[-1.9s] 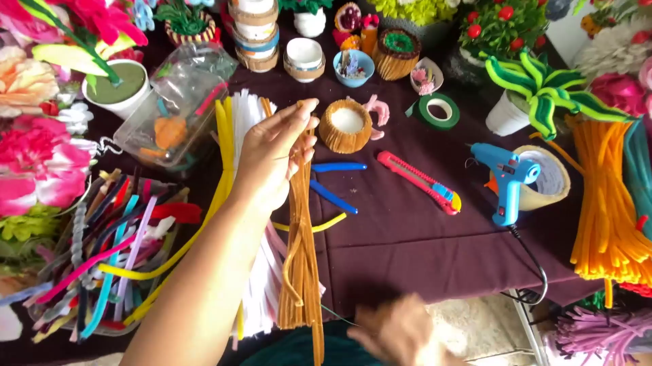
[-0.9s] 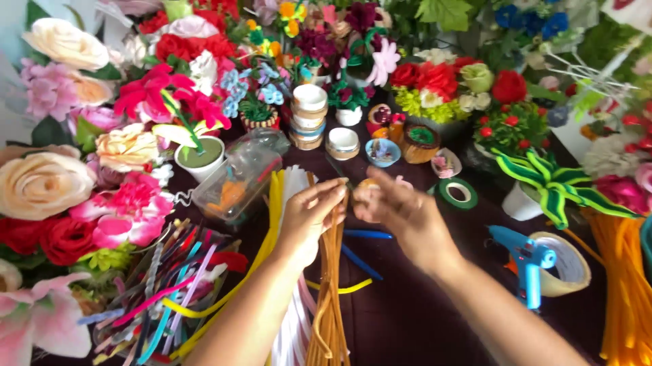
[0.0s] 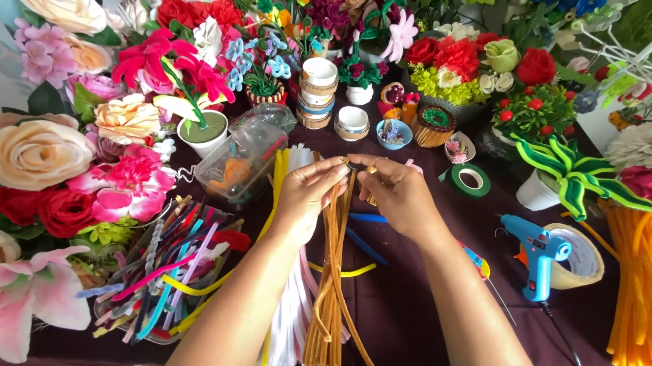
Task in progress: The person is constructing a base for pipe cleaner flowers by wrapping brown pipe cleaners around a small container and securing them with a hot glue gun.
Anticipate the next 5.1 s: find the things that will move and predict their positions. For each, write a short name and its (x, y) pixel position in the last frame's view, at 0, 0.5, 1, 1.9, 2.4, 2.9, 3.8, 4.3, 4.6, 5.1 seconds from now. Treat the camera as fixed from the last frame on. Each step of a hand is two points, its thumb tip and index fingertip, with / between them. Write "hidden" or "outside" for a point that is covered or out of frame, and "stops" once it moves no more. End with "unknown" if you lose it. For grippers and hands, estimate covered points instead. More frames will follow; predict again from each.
brown pipe cleaner: (337, 274) (337, 273) (335, 273) (337, 278) (336, 277) (488, 112) (349, 256) (337, 260) (470, 84) (344, 263)
thin green floral wire: (487, 280) (463, 256) (452, 251) (458, 229) (479, 245) (473, 250) (468, 227) (472, 219) (467, 225) (473, 214)
left hand: (343, 171)/(344, 159) (338, 167)/(342, 164) (328, 163)/(336, 166) (344, 167)/(347, 163) (341, 167)/(345, 163) (347, 170)/(350, 163) (349, 173)/(348, 175) (344, 171)/(346, 177) (345, 170)/(349, 170) (347, 175)/(348, 178)
right hand: (364, 175)/(351, 163) (363, 174)/(350, 161) (358, 182)/(336, 171) (349, 180)/(349, 171) (345, 182)/(340, 184) (355, 170)/(357, 170) (349, 178)/(348, 178) (346, 188)/(340, 185) (352, 173)/(356, 177) (351, 177)/(345, 174)

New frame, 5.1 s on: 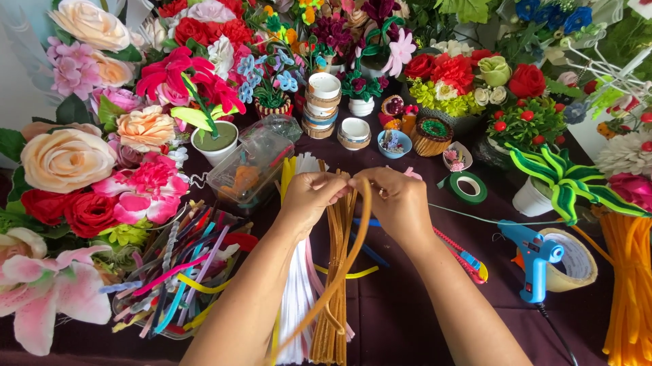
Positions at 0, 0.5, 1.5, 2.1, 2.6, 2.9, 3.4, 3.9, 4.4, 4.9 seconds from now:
brown pipe cleaner: (348, 262) (366, 270) (285, 118) (278, 172) (251, 197) (259, 209) (267, 183) (239, 153) (243, 195) (275, 189)
thin green floral wire: (469, 216) (470, 213) (392, 71) (401, 103) (359, 101) (362, 148) (357, 140) (350, 147) (354, 112) (362, 145)
left hand: (350, 180)/(352, 184) (352, 177)/(354, 184) (384, 176)/(383, 172) (397, 177)/(394, 168) (372, 175)/(369, 162) (382, 179)/(380, 166) stops
right hand: (355, 182)/(349, 179) (353, 185)/(350, 186) (376, 181)/(372, 174) (383, 177)/(378, 183) (366, 190)/(365, 192) (379, 186)/(371, 196) (376, 192)/(369, 199) (368, 189)/(364, 198) (367, 191)/(366, 194) (373, 191)/(367, 198)

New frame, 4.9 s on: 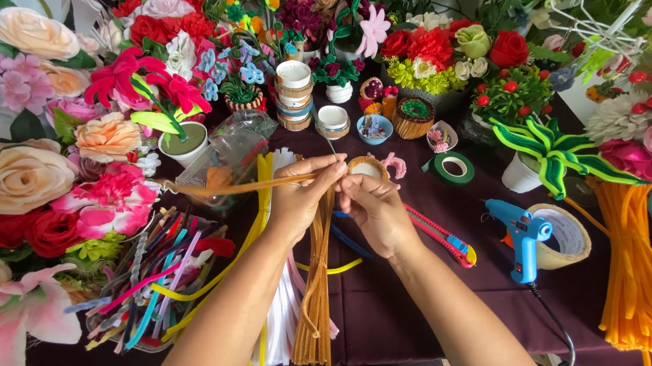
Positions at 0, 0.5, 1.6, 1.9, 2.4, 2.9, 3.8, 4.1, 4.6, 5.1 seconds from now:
brown pipe cleaner: (236, 189) (207, 195) (243, 191) (239, 196) (220, 193) (223, 209) (215, 150) (227, 162) (234, 173) (254, 163)
thin green floral wire: (325, 134) (318, 101) (329, 138) (325, 135) (328, 91) (323, 135) (318, 87) (322, 119) (323, 132) (327, 132)
left hand: (346, 166)/(345, 154) (347, 164)/(342, 154) (345, 164)/(341, 151) (348, 164)/(345, 153) (348, 166)/(345, 155) (348, 163)/(345, 154) (348, 138)/(344, 129) (348, 145)/(343, 134) (343, 152)/(338, 141) (344, 151)/(342, 142)
right hand: (343, 181)/(337, 190) (332, 188)/(341, 186) (343, 178)/(338, 190) (337, 179)/(336, 189) (343, 177)/(337, 191) (339, 179)/(337, 187) (342, 155)/(335, 162) (349, 157)/(342, 162) (332, 174)/(336, 172) (344, 164)/(338, 174)

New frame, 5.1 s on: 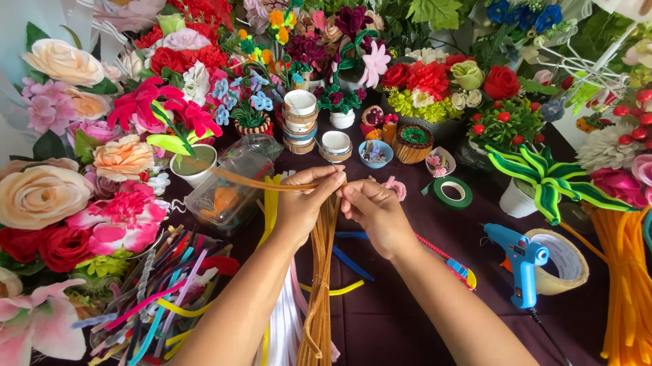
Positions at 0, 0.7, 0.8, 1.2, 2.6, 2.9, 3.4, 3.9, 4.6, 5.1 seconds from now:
brown pipe cleaner: (260, 185) (250, 183) (243, 183) (240, 185) (250, 201) (257, 201) stops
thin green floral wire: (330, 158) (322, 115) (325, 142) (322, 149) (314, 135) (324, 157) (323, 134) (325, 150) (323, 138) (319, 160)

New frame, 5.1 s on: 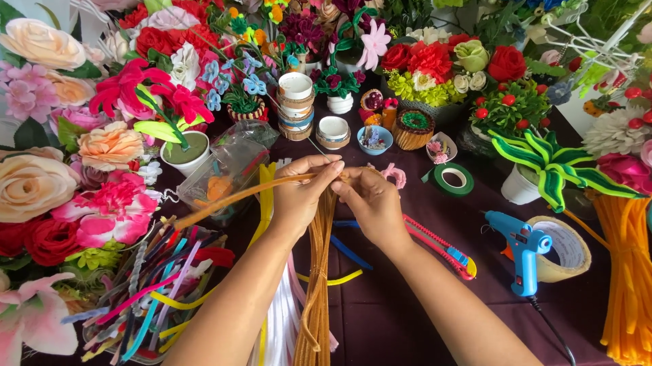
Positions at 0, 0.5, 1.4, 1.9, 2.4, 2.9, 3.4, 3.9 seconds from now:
brown pipe cleaner: (252, 190) (253, 174) (256, 178) (256, 174) (258, 172) (260, 173) (262, 176) (263, 177)
thin green floral wire: (316, 146) (327, 147) (317, 145) (304, 134) (316, 137) (315, 143) (316, 112) (311, 120)
right hand: (332, 180)/(334, 178) (344, 177)/(335, 184) (339, 183)/(343, 180) (346, 171)/(342, 191) (343, 177)/(337, 188) (340, 181)/(340, 180) (344, 178)/(336, 188) (340, 180)/(343, 179)

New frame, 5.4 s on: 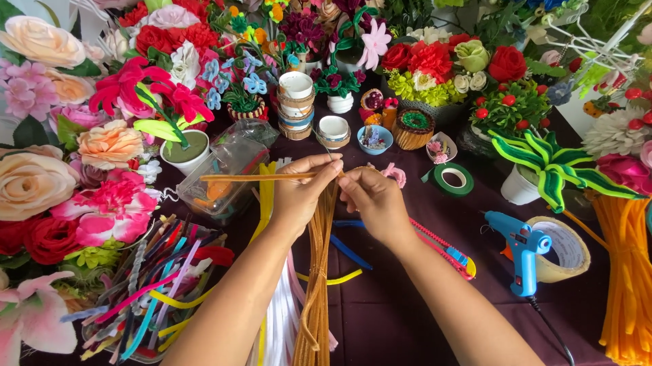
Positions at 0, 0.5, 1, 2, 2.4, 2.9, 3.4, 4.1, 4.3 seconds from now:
thin green floral wire: (319, 135) (319, 137) (319, 139) (311, 122) (320, 141) (324, 136) (322, 144) (319, 121) (320, 139)

